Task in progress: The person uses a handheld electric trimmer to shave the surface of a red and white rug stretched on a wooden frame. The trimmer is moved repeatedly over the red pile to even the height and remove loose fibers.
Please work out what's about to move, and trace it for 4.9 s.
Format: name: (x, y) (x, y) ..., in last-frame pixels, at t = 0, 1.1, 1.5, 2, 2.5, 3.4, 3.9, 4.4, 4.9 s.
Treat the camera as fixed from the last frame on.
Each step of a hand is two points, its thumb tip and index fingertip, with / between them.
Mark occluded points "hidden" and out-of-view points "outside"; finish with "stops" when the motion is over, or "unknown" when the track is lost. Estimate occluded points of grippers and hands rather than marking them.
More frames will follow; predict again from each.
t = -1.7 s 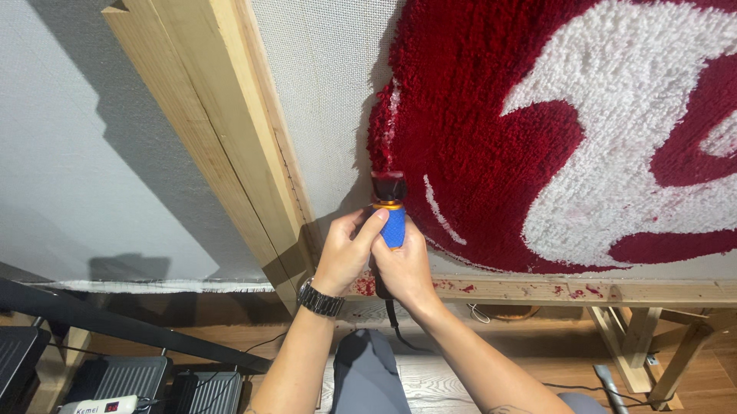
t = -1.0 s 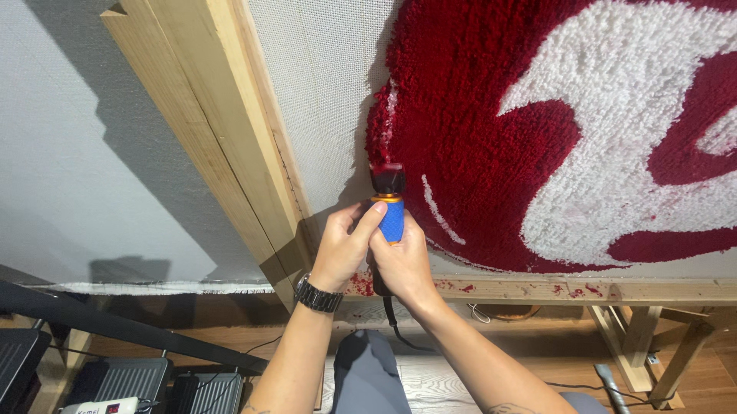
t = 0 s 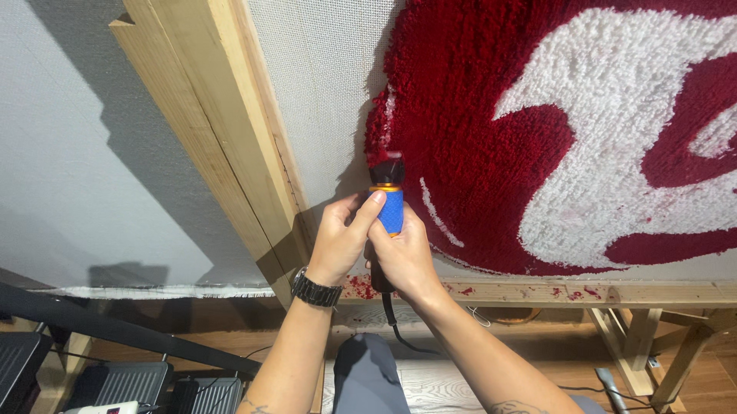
left hand: (386, 192)/(393, 207) (386, 179)/(391, 201) (380, 196)/(388, 218) (373, 193)/(382, 223) (373, 189)/(379, 224) (370, 187)/(376, 222) (369, 184)/(376, 218) (377, 191)/(381, 225) (388, 185)/(388, 220)
right hand: (366, 215)/(372, 216) (362, 198)/(368, 206) (362, 217)/(364, 228) (359, 216)/(362, 224) (361, 212)/(366, 220) (358, 208)/(361, 218) (360, 205)/(364, 215) (363, 211)/(368, 219) (370, 204)/(375, 216)

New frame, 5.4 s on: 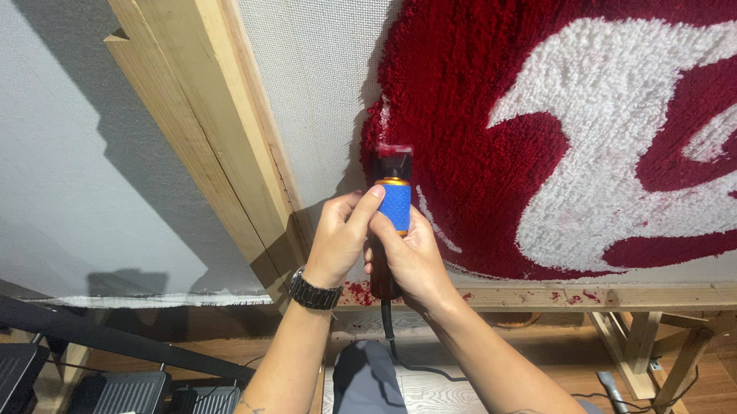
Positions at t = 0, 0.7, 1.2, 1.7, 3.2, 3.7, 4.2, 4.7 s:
electric trimmer with blue grip: (394, 212) (432, 222) (467, 187) (453, 189) (435, 185) (455, 191) (446, 189) (438, 189)
left hand: (384, 188)/(386, 221) (401, 210)/(406, 211) (453, 249)/(444, 192) (440, 268)/(438, 193) (428, 262)/(417, 189) (445, 274)/(436, 196) (441, 271)/(431, 196) (435, 270)/(422, 195)
right hand: (368, 212)/(371, 221) (414, 240)/(423, 222) (456, 212)/(449, 195) (447, 214)/(454, 214) (422, 205)/(437, 213) (442, 213)/(436, 203) (440, 212)/(437, 207) (431, 211)/(432, 210)

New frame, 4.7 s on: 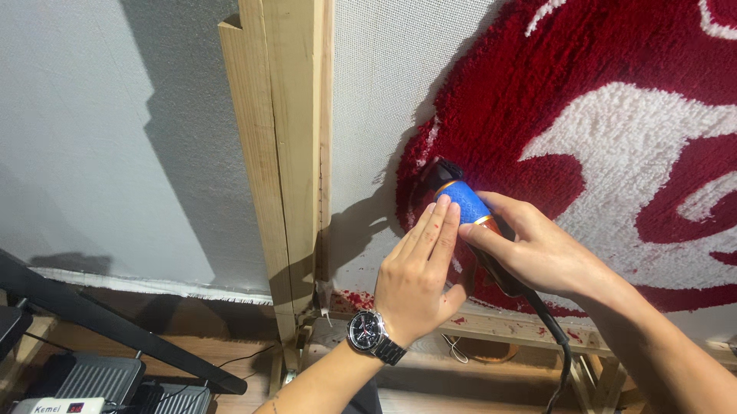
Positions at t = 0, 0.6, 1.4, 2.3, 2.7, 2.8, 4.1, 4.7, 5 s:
electric trimmer with blue grip: (468, 207) (460, 206) (445, 210) (364, 223) (362, 220) (364, 220) (372, 211) (376, 206) (376, 205)
left hand: (453, 281)/(455, 210) (445, 280)/(448, 208) (420, 257)/(430, 208) (381, 227)/(361, 216) (384, 221)/(355, 204) (386, 222)/(357, 204) (393, 212)/(365, 197) (396, 209)/(367, 194) (398, 208)/(369, 193)
right hand: (460, 226)/(457, 226) (452, 224)/(450, 226) (439, 230)/(432, 206) (347, 232)/(349, 229) (349, 224)/(345, 235) (350, 225)/(346, 236) (357, 214)/(357, 226) (361, 208)/(361, 220) (361, 208)/(360, 220)

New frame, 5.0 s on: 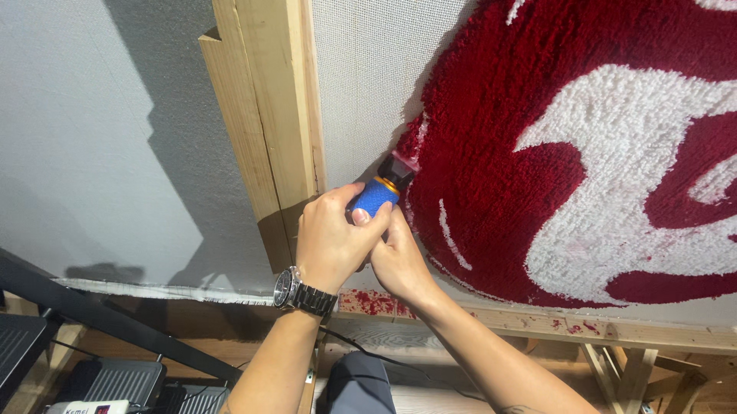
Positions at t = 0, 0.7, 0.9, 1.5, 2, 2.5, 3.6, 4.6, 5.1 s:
electric trimmer with blue grip: (372, 204) (375, 216) (380, 216) (386, 216) (389, 212) (390, 210) (393, 204) (382, 210) (385, 207)
left hand: (393, 205)/(366, 191) (396, 214)/(366, 199) (403, 217)/(373, 204) (405, 215)/(376, 204) (408, 211)/(380, 203) (409, 208)/(381, 200) (411, 202)/(383, 195) (395, 201)/(374, 199) (396, 196)/(375, 193)
right hand: (356, 207)/(357, 219) (361, 225)/(362, 235) (369, 222)/(370, 234) (375, 225)/(376, 236) (378, 222)/(381, 232) (379, 219)/(380, 230) (381, 215)/(382, 228) (378, 219)/(372, 222) (380, 216)/(374, 219)

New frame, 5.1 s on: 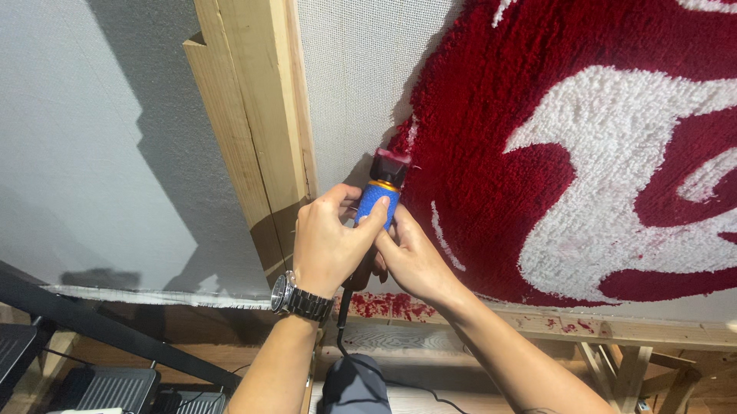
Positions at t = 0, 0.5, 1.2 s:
electric trimmer with blue grip: (375, 210) (385, 218) (429, 223)
left hand: (385, 200)/(365, 197) (394, 211)/(374, 205) (418, 217)/(413, 224)
right hand: (370, 220)/(365, 223) (379, 229)/(375, 228) (421, 239)/(426, 235)

